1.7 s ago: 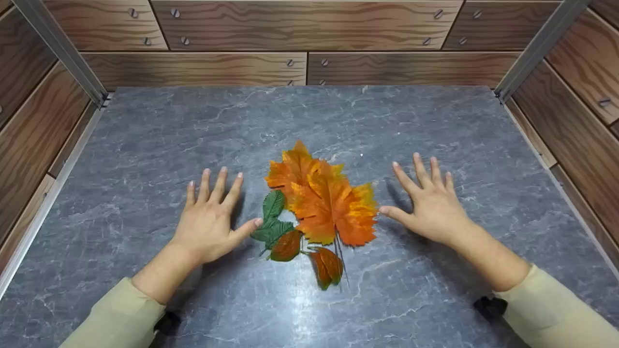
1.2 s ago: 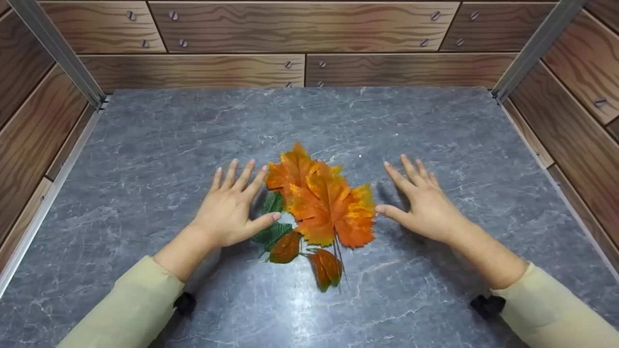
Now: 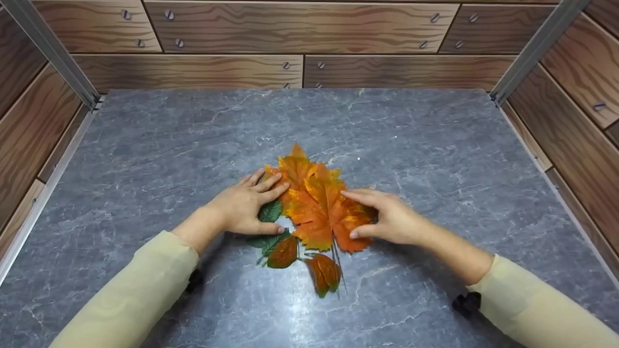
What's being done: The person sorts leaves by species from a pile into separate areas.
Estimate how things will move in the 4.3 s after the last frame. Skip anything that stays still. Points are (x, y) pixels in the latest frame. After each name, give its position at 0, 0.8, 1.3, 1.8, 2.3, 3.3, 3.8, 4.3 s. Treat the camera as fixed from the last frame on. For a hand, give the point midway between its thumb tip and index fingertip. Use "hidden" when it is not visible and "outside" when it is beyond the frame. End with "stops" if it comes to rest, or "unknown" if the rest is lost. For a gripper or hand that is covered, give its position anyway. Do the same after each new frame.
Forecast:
orange maple leaf: (328, 210) (327, 208) (338, 194) (364, 148) (399, 116) (415, 120) stops
right hand: (353, 217) (353, 216) (366, 192) (399, 152) (428, 122) (442, 124) stops

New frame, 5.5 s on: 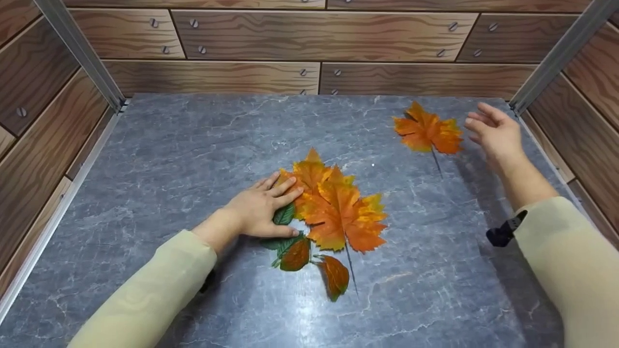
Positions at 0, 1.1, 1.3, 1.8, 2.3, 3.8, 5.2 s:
right hand: (474, 120) (386, 180) (381, 190) (374, 202) (371, 210) (372, 208) (381, 194)

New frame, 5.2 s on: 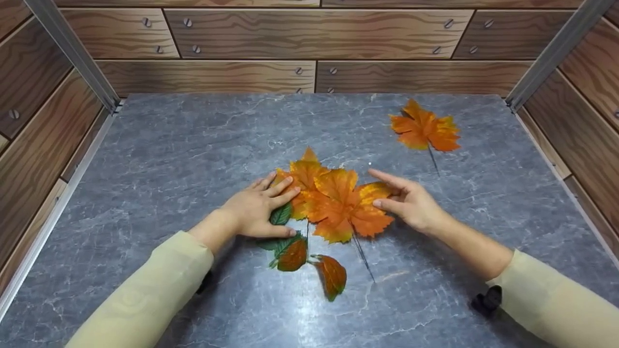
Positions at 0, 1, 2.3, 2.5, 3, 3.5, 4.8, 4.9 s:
orange maple leaf: (347, 205) (381, 136) (351, 106) (350, 120) (355, 126) stops
right hand: (378, 192) (404, 144) (375, 108) (377, 120) (385, 127) (384, 131) (389, 142) (383, 150)

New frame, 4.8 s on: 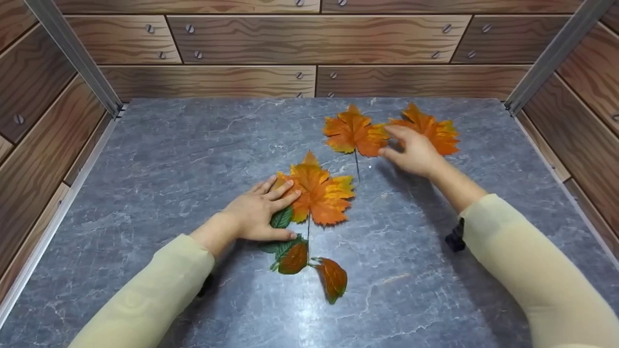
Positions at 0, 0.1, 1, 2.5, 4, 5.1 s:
orange maple leaf: (314, 191) (314, 191) (314, 191) (314, 191) (310, 186) (301, 161)
right hand: (389, 145) (383, 153) (375, 172) unknown

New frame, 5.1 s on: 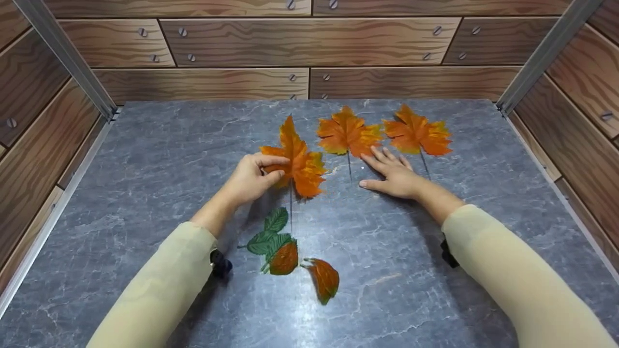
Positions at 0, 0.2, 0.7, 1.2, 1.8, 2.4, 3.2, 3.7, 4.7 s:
orange maple leaf: (294, 162) (289, 157) (286, 130) (292, 108) (287, 102) (287, 120) (284, 130) stops
left hand: (297, 173) (295, 168) (291, 144) (293, 128) (286, 122) (286, 136) (285, 143) (283, 138) (281, 140)

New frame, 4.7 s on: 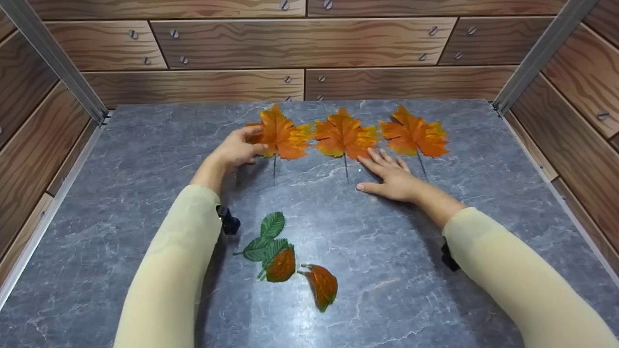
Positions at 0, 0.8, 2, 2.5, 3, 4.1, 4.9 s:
small green leaf: (273, 225) (273, 225) (273, 225) (273, 223) (251, 202) (231, 200) (231, 200)
left hand: (277, 143) (258, 136) (280, 208) (288, 221) (265, 199) (243, 200) (243, 222)

